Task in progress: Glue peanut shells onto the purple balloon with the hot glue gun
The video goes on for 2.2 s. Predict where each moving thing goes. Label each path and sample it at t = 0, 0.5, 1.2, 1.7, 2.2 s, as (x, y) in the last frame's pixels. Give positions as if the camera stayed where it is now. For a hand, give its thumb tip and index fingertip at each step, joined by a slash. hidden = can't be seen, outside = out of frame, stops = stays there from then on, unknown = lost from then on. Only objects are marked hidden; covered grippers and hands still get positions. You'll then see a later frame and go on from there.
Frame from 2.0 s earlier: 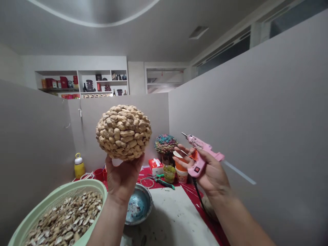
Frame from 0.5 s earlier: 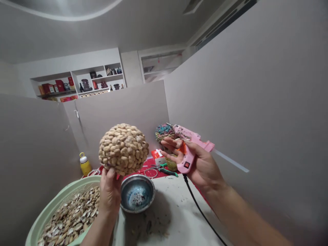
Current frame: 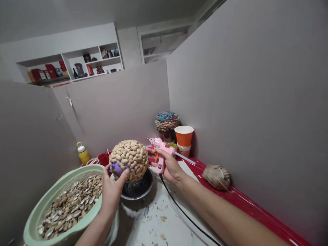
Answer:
purple balloon covered in peanut shells: (129, 161) (134, 168) (130, 175) stops
pink hot glue gun: (161, 150) (161, 157) (158, 159) stops
right hand: (154, 149)/(154, 152) (151, 155)/(151, 155) (149, 158)/(148, 159) (150, 158)/(150, 160) (150, 159)/(151, 161)

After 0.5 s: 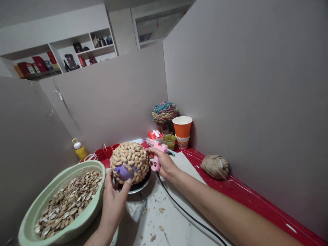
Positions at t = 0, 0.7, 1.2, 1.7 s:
purple balloon covered in peanut shells: (130, 163) (127, 170) stops

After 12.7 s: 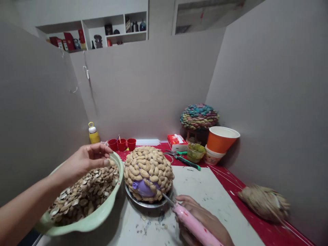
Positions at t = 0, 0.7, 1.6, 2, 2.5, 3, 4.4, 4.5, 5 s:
pink hot glue gun: (195, 226) (205, 245) outside outside (204, 245) (204, 245) (222, 159) (224, 129) (205, 127)
peanut shell half: (112, 163) (142, 188) (142, 183) (144, 185) (147, 182) (146, 185) (149, 207) (150, 209) (159, 201)
left hand: (113, 164)/(112, 155) (142, 192)/(144, 179) (141, 188)/(145, 178) (141, 188)/(148, 184) (142, 189)/(146, 183) (144, 191)/(148, 183) (152, 222)/(159, 220) (150, 213)/(156, 210) (159, 194)/(160, 194)
right hand: (183, 224)/(182, 226) outside/(188, 238) (200, 237)/(189, 237) (196, 233)/(191, 238) (195, 233)/(192, 237) (195, 230)/(193, 237) (194, 153)/(196, 157) (199, 123)/(195, 129) (193, 119)/(190, 124)

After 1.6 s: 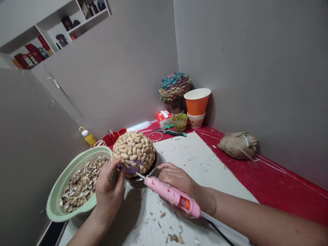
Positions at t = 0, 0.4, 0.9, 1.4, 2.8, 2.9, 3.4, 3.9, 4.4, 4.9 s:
pink hot glue gun: (171, 195) (171, 195) (171, 195) (171, 194) (167, 126) (164, 101) (165, 101) (159, 144) (158, 175) (160, 174)
peanut shell half: (121, 166) (124, 167) (127, 164) (126, 166) (138, 182) (139, 183) (140, 175) (139, 183) (144, 185) (146, 186)
left hand: (122, 170)/(121, 161) (123, 170)/(125, 166) (125, 170)/(124, 165) (127, 171)/(126, 164) (142, 192)/(147, 188) (140, 186)/(144, 183) (137, 170)/(141, 170) (136, 176)/(141, 176) (142, 182)/(145, 180) (145, 186)/(145, 184)
right hand: (164, 190)/(162, 192) (163, 188)/(164, 193) (163, 188)/(164, 192) (163, 187)/(164, 191) (147, 129)/(153, 131) (145, 103)/(149, 108) (154, 97)/(153, 103) (140, 153)/(148, 154) (144, 186)/(145, 178) (146, 183)/(152, 184)

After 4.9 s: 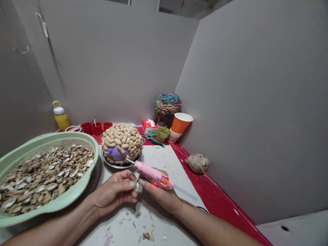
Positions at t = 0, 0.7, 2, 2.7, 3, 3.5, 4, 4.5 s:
pink hot glue gun: (153, 175) (154, 173) (165, 191) stops
peanut shell half: (137, 185) (139, 185) (133, 169) stops
left hand: (136, 184)/(134, 183) (138, 184)/(138, 182) (134, 171)/(131, 169) (136, 171)/(130, 167) (136, 170)/(130, 166) (134, 170)/(130, 165) (133, 170)/(129, 165) (133, 167)/(128, 162)
right hand: (139, 181)/(142, 183) (141, 179)/(146, 186) (153, 193)/(158, 194) (154, 193)/(158, 194) (155, 192)/(161, 194) (156, 188)/(165, 193) (154, 188)/(165, 194) (153, 189)/(166, 194)

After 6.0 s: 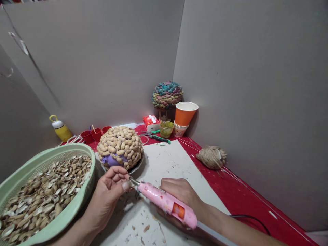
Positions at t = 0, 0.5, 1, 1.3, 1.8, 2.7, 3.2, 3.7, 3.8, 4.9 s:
pink hot glue gun: (166, 204) (167, 203) (167, 202) (167, 203) (165, 204) (165, 202) (172, 192) (167, 129) (148, 122) (143, 130)
peanut shell half: (130, 180) (130, 180) (130, 179) (130, 178) (129, 177) (127, 176) (130, 181) (93, 195) (98, 177) (105, 163)
left hand: (130, 181)/(126, 175) (130, 183)/(126, 172) (129, 182)/(125, 170) (129, 182)/(124, 170) (127, 178)/(121, 167) (125, 175)/(119, 165) (128, 181)/(122, 169) (90, 208)/(86, 196) (89, 195)/(98, 184) (111, 165)/(103, 164)
right hand: (157, 199)/(172, 206) (158, 207)/(172, 208) (158, 205)/(172, 207) (159, 204)/(173, 207) (158, 202)/(174, 207) (160, 200)/(177, 205) (161, 191)/(176, 199) (151, 135)/(152, 145) (138, 125)/(138, 132) (135, 136)/(135, 138)

